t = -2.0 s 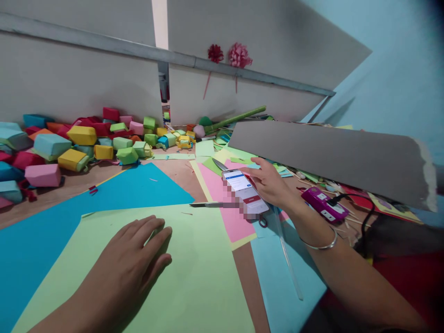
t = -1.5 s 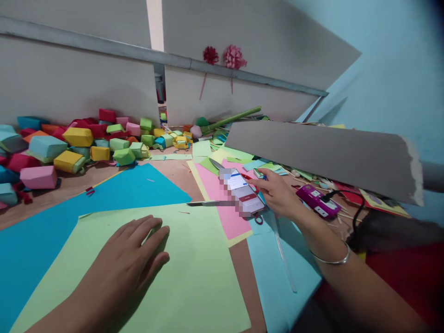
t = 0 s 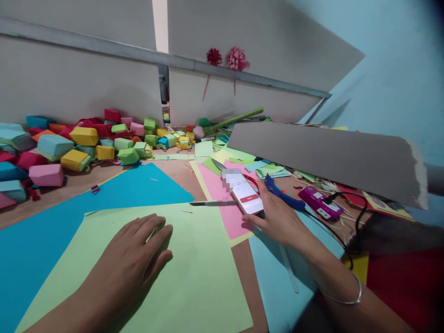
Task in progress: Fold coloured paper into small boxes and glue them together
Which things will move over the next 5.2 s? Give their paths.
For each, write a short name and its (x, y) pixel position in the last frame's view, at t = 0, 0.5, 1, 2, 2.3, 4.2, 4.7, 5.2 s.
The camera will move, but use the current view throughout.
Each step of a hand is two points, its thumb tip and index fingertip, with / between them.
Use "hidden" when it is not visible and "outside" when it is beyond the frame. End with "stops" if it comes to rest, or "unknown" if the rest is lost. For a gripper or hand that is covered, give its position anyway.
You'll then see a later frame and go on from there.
smartphone: (244, 193) (243, 191) (215, 172) (173, 143) stops
light green paper sheet: (170, 277) (170, 277) (170, 277) (170, 277) (170, 277) hidden hidden (184, 234)
metal craft knife: (215, 203) (215, 203) (215, 203) (204, 204) (216, 207) hidden hidden hidden
left hand: (169, 249)/(172, 233) (167, 248)/(171, 233) (166, 247)/(171, 235) (166, 248)/(169, 236) (165, 247)/(169, 236) (78, 192)/(78, 180) (106, 189)/(108, 182) outside

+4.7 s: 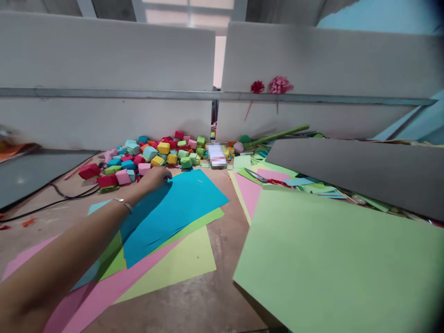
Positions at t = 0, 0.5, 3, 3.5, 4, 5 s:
light green paper sheet: hidden (220, 219) (205, 267) (203, 274) (211, 279) (185, 299)
left hand: (172, 182)/(173, 178) (105, 239)/(114, 225) unknown

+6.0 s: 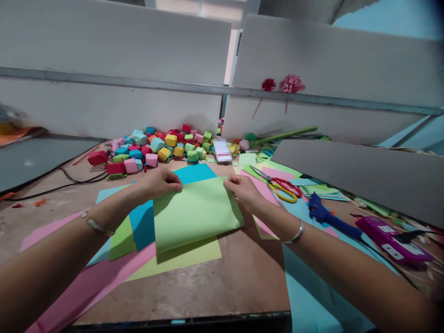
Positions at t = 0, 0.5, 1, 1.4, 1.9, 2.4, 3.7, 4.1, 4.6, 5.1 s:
light green paper sheet: (197, 214) (198, 206) (198, 208) (199, 208) (202, 204) (199, 201) (199, 210) (196, 213) (191, 204) (194, 210)
left hand: (185, 188)/(180, 190) (178, 190)/(176, 189) (176, 193)/(176, 187) (200, 195)/(207, 197) (191, 223)/(209, 230) (220, 223)/(229, 229) (185, 256)/(196, 244) (146, 267)/(158, 253) (230, 225)/(231, 225) (240, 266)/(253, 245)
right hand: (222, 182)/(224, 189) (217, 184)/(219, 185) (219, 187)/(220, 190) (218, 187)/(219, 189) (216, 187)/(219, 189) (214, 187)/(216, 184) (214, 189)/(216, 185) (213, 190)/(216, 186) (213, 189)/(215, 184) (216, 188)/(217, 191)

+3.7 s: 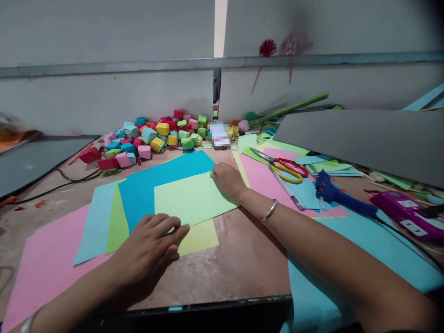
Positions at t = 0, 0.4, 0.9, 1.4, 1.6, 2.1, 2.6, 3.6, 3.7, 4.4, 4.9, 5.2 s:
light green paper sheet: (194, 199) (192, 202) (187, 194) (189, 199) (190, 194) (191, 196) (177, 153) (191, 237) (195, 234) (187, 237) (204, 238) (202, 236)
left hand: (179, 247)/(191, 234) (140, 259)/(153, 245) (227, 212)/(229, 212) (235, 254)/(250, 232) (209, 230)/(221, 206) (156, 177)/(157, 179) (115, 181)/(129, 178) (126, 303)/(157, 238) (142, 307)/(161, 251) (175, 273)/(188, 264) (164, 268)/(176, 261) (168, 265)/(180, 258)
right hand: (211, 177)/(213, 172) (210, 177)/(213, 173) (210, 176)/(212, 171) (213, 175)/(213, 178) (213, 171)/(214, 173) (215, 161)/(222, 162) (234, 155)/(232, 153) (250, 228)/(232, 227) (248, 228)/(233, 227) (250, 266)/(236, 262) (255, 276)/(239, 273) (241, 278)/(226, 270)

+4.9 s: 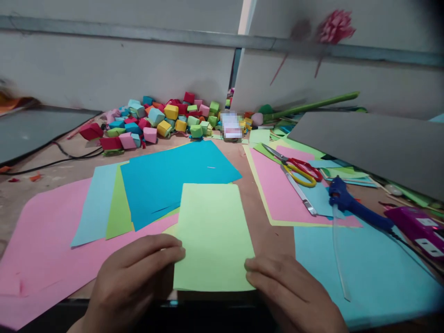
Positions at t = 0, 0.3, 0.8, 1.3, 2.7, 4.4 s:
light green paper sheet: (213, 236) (212, 234) (204, 231) (216, 232) (186, 228) (195, 227)
left hand: (170, 264)/(184, 258) (175, 262)/(189, 256) (165, 249)/(173, 227) (121, 237)/(143, 228) (184, 240)/(174, 256) (184, 220)/(176, 216)
right hand: (267, 282)/(249, 276) (250, 282)/(234, 271) (225, 297)/(217, 287) (286, 209)/(280, 160) (247, 248)/(241, 255) unknown

